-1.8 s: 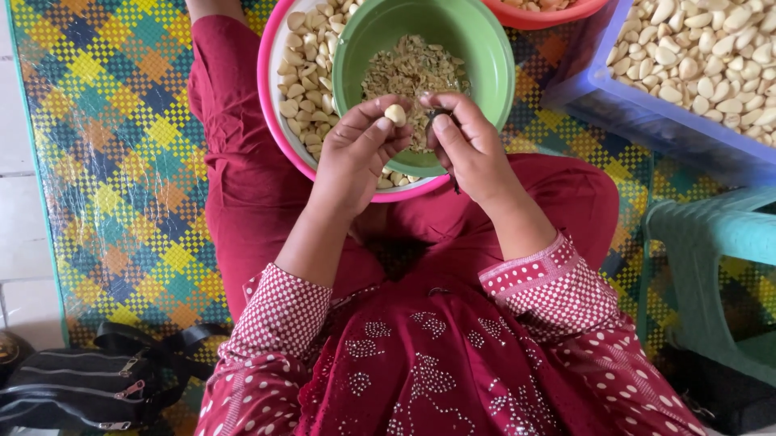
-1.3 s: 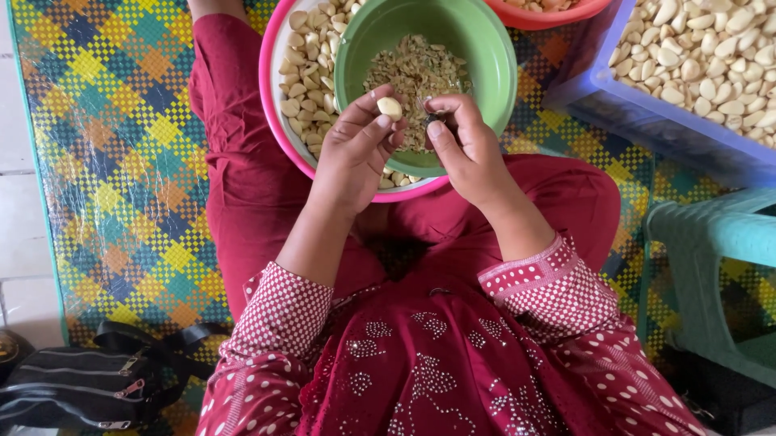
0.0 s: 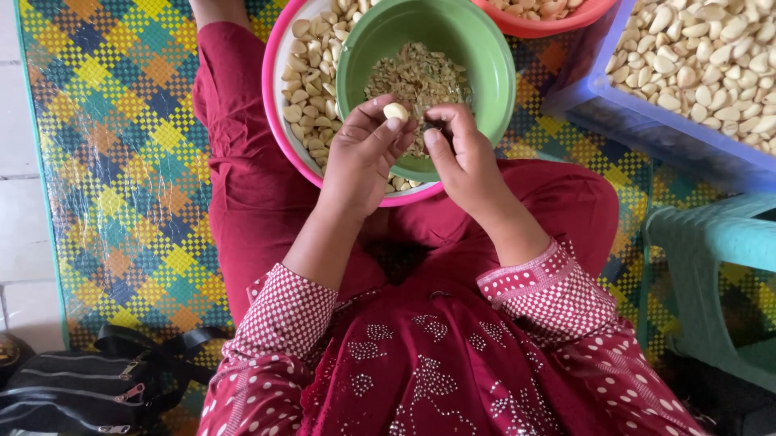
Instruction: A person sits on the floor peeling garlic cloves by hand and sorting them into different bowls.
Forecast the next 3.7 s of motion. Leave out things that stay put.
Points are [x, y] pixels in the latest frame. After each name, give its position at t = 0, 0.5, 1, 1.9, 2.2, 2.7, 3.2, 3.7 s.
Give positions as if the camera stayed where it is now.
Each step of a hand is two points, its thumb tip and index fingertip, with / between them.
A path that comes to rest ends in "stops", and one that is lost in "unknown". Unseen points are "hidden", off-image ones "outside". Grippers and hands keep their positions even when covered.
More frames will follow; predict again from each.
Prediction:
small black-handled knife: [434, 125] [422, 130] [430, 128] [417, 133] [413, 138] [413, 138] [427, 161] [429, 163]
garlic clove: [395, 113] [399, 114] [406, 119] [389, 118] [394, 123] [398, 128] [397, 122] [402, 127]
left hand: [396, 123]/[392, 99] [399, 117]/[396, 109] [411, 124]/[404, 116] [389, 132]/[383, 105] [394, 135]/[387, 107] [399, 144]/[393, 112] [398, 138]/[391, 106] [404, 139]/[400, 106]
right hand: [430, 132]/[428, 110] [419, 139]/[413, 104] [424, 128]/[420, 111] [416, 137]/[406, 105] [409, 145]/[400, 110] [410, 149]/[402, 121] [424, 142]/[407, 117] [426, 142]/[410, 121]

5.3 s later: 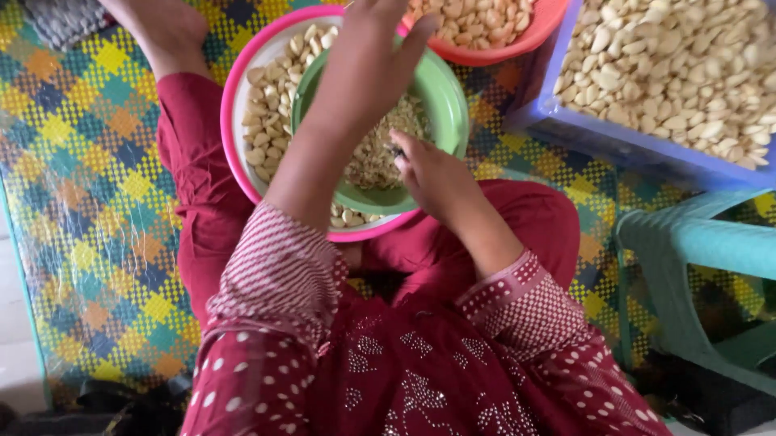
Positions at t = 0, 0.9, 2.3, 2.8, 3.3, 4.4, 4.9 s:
small black-handled knife: [398, 151] [385, 152] [393, 153] [395, 155] [379, 164] stops
garlic clove: hidden hidden hidden hidden hidden [255, 152] [326, 153]
left hand: [404, 41]/outside [275, 162]/[283, 151] [354, 150]/[356, 128] unknown
right hand: [401, 164]/[393, 131] [386, 155]/[379, 119] [390, 160]/[382, 137] [391, 164]/[383, 142] [377, 172]/[369, 151] [380, 172]/[372, 149] [383, 165]/[371, 142]

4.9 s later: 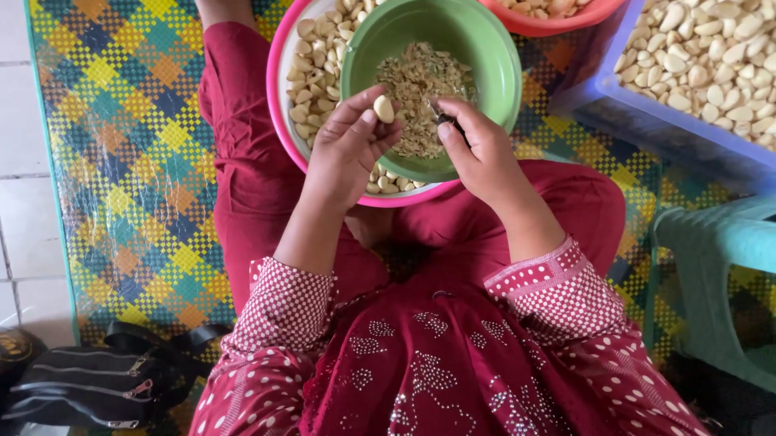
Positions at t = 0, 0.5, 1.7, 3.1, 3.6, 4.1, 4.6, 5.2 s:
small black-handled knife: [444, 120] [435, 131] [447, 111] [455, 131] outside [546, 17] [614, 12] [555, 46]
green plastic bowl of peels: [430, 86] [430, 86] [430, 86] [430, 86] [430, 91] [428, 81] [429, 21] [425, 14]
pink-rimmed basin of garlic: [383, 91] [383, 91] [383, 91] [383, 91] [381, 88] [379, 71] [392, 20] [392, 27]
orange colander of garlic: [548, 8] [548, 8] [548, 8] [548, 8] [548, 8] outside outside outside
garlic clove: [383, 109] [408, 117] [403, 108] [425, 124] outside hidden hidden hidden
left hand: [369, 117]/[375, 89] [407, 125]/[406, 105] [396, 111]/[401, 88] [406, 132]/[410, 106] [393, 187]/[394, 160] [385, 164]/[396, 142] [382, 107]/[395, 78] [386, 131]/[396, 67]
right hand: [444, 123]/[434, 99] [431, 137]/[419, 106] [452, 113]/[442, 97] [428, 133]/[430, 111] outside [534, 23]/[536, 13] outside [542, 37]/[546, 29]

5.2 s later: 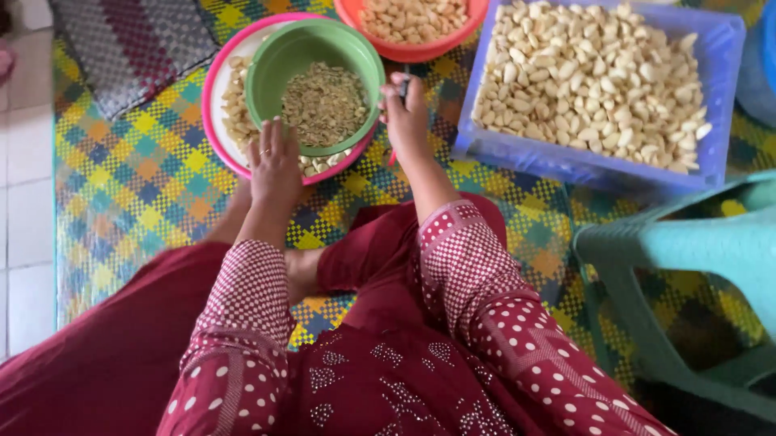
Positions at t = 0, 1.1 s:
small black-handled knife: [403, 92] [335, 114]
green plastic bowl of peels: [315, 87] [282, 100]
pink-rimmed basin of garlic: [290, 99] [257, 97]
left hand: [300, 177]/[295, 127] [202, 112]/[182, 86]
right hand: [389, 87]/[392, 81] [321, 114]/[322, 89]

